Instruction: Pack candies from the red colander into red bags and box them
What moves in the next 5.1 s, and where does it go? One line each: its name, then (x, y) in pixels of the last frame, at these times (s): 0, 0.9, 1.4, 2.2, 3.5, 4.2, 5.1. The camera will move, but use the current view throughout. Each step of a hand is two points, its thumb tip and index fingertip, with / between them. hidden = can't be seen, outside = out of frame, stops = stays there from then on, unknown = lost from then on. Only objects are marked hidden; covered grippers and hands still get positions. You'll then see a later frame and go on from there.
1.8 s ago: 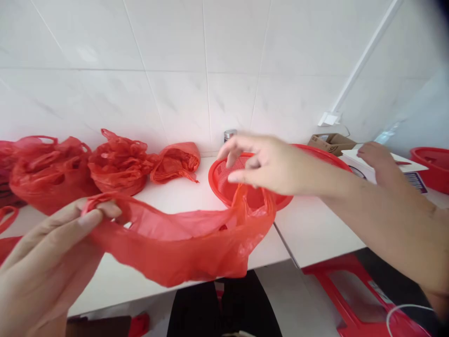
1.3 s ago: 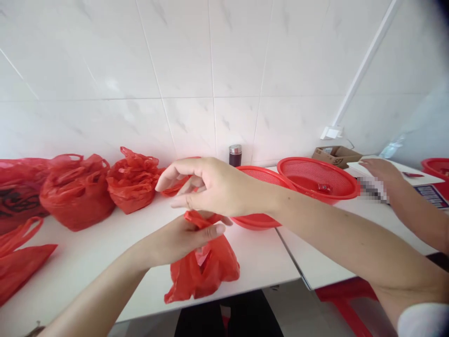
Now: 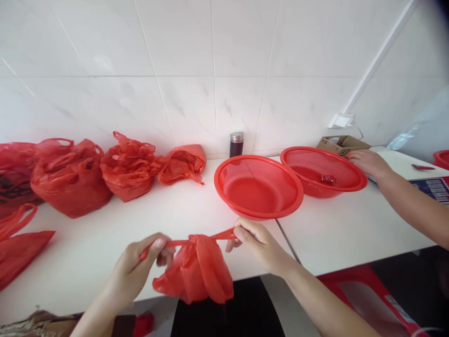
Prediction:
red plastic bag: (196, 270) (203, 263) (208, 251) (208, 251) (205, 255) (205, 252) (138, 216)
left hand: (168, 239)/(171, 259) (184, 241)/(190, 229) (189, 234)/(195, 229) (186, 237)/(197, 226) (172, 225)/(174, 240) (165, 234)/(162, 229) (139, 204)/(129, 208)
right hand: (237, 225)/(238, 241) (225, 229)/(228, 228) (228, 226)/(232, 223) (230, 230)/(228, 226) (233, 239)/(237, 249) (245, 234)/(245, 246) (241, 243)/(242, 243)

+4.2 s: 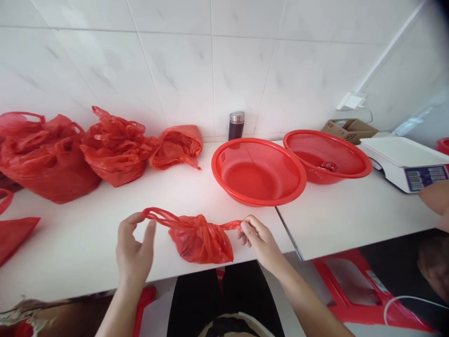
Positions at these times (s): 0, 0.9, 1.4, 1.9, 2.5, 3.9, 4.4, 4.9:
red plastic bag: (201, 240) (125, 203) hidden hidden hidden hidden hidden hidden
red plastic bag: hidden hidden hidden hidden hidden (212, 239) (235, 243) (229, 254)
left hand: (157, 222)/(154, 217) (125, 190)/(114, 194) unknown
right hand: (243, 222)/(243, 233) (239, 230)/(239, 229) (348, 137)/(356, 126) (307, 176)/(303, 172) (278, 224)/(276, 222) (214, 257)/(205, 242) (232, 240)/(227, 237) (228, 253)/(225, 241)

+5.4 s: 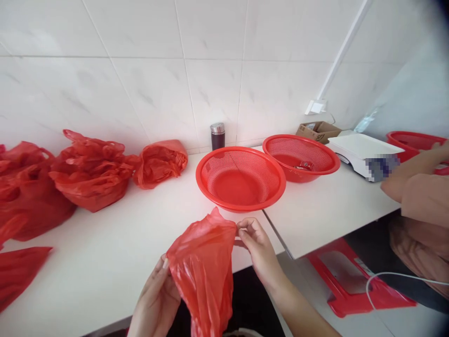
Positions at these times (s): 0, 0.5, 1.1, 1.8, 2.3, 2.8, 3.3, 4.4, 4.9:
red plastic bag: (205, 267) (204, 247) (218, 252) (212, 252) (203, 278) (192, 273) (195, 249) (204, 266) (191, 260)
red plastic colander: (301, 157) (301, 157) (301, 157) (301, 157) (301, 157) (301, 157) hidden (239, 195) (234, 182)
left hand: (175, 262)/(174, 259) (196, 285)/(202, 289) (185, 275)/(180, 275) (164, 272)/(172, 246) (167, 275)/(170, 278) (145, 255)/(142, 241) (175, 220)/(169, 205) (181, 242)/(175, 228) (147, 249)/(141, 241)
right hand: (241, 228)/(243, 228) (231, 265)/(230, 240) (237, 256)/(238, 255) (275, 228)/(276, 228) (233, 282)/(218, 267) (278, 229)/(264, 212) unknown

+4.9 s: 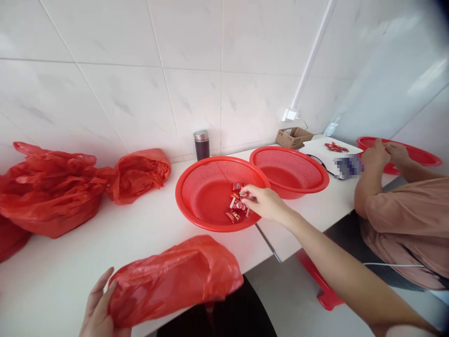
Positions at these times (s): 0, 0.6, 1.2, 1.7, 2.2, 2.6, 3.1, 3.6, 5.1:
red plastic bag: (177, 281) (190, 292) (196, 287) (194, 289) (195, 296) (191, 298) (191, 299) (192, 299) outside
red and white candy packet: (239, 205) (233, 186) (222, 217) (206, 256) (191, 292) stops
dark red and gold candy packet: (233, 216) (233, 216) (233, 216) (233, 216) (229, 210) (217, 206) (207, 206) (203, 225) (182, 278)
left hand: (123, 276)/(116, 268) (136, 291)/(136, 284) (142, 284)/(138, 279) (155, 283)/(151, 270) (147, 282)/(142, 266) (140, 290)/(135, 272) (145, 284)/(139, 269) (146, 286)/(137, 274) (170, 266)/(194, 273)
right hand: (244, 203)/(241, 198) (231, 185)/(225, 186) (218, 202)/(218, 216) (193, 280)/(176, 272) (223, 210)/(224, 200) (219, 201)/(220, 202) (210, 194)/(207, 192) (210, 232)/(208, 216) (188, 267)/(185, 279)

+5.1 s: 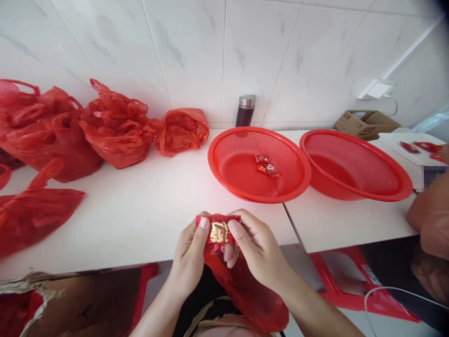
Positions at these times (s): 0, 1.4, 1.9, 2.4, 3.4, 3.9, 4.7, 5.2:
red plastic bag: (246, 288) (191, 222) (201, 228) (216, 235) (215, 231) (214, 237) (201, 224) (203, 224)
dark red and gold candy packet: (218, 230) (198, 215) stops
orange-red candy with yellow lettering: (262, 169) hidden (234, 188) (216, 218) (209, 227) (220, 220) (217, 218) (216, 217)
left hand: (215, 217)/(233, 231) (159, 209)/(150, 195) unknown
right hand: (230, 223)/(223, 233) (258, 170)/(258, 165) (235, 171)/(240, 177) (225, 200)/(229, 222) (212, 234)/(225, 241) (218, 226)/(219, 204) (220, 209)/(205, 205) (260, 165)/(255, 159)

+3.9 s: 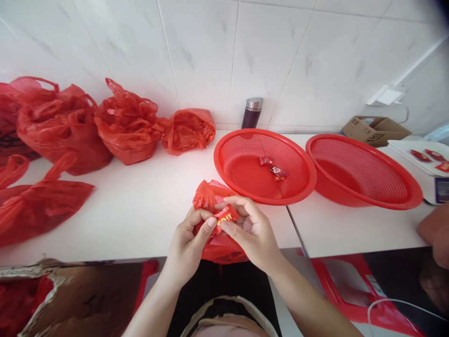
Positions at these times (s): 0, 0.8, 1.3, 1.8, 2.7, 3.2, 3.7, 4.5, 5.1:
red plastic bag: (219, 234) (206, 221) (208, 222) (220, 231) (216, 236) (215, 234) (205, 222) (215, 223) (223, 234)
pinkish-red candy packet: (267, 161) (267, 161) (264, 160) (218, 205) (213, 212) (217, 211) (198, 216) (198, 216) hidden
maroon candy packet: (279, 172) (279, 172) (279, 172) (279, 172) (279, 172) (279, 172) (279, 172) (244, 165) (212, 218)
left hand: (214, 218)/(215, 230) (169, 201)/(181, 199) (173, 206)/(178, 214) (198, 210)/(209, 204) (212, 220)/(218, 219) (200, 214)/(208, 204) (177, 206)/(171, 189) (194, 209)/(194, 198) (205, 213)/(216, 210)
right hand: (224, 223)/(225, 202) (225, 208)/(210, 203) (264, 167)/(260, 161) (229, 211)/(211, 193) (213, 210)/(209, 205) (229, 196)/(215, 197) (232, 215)/(220, 206) (251, 163)/(242, 169) (222, 201)/(224, 221)

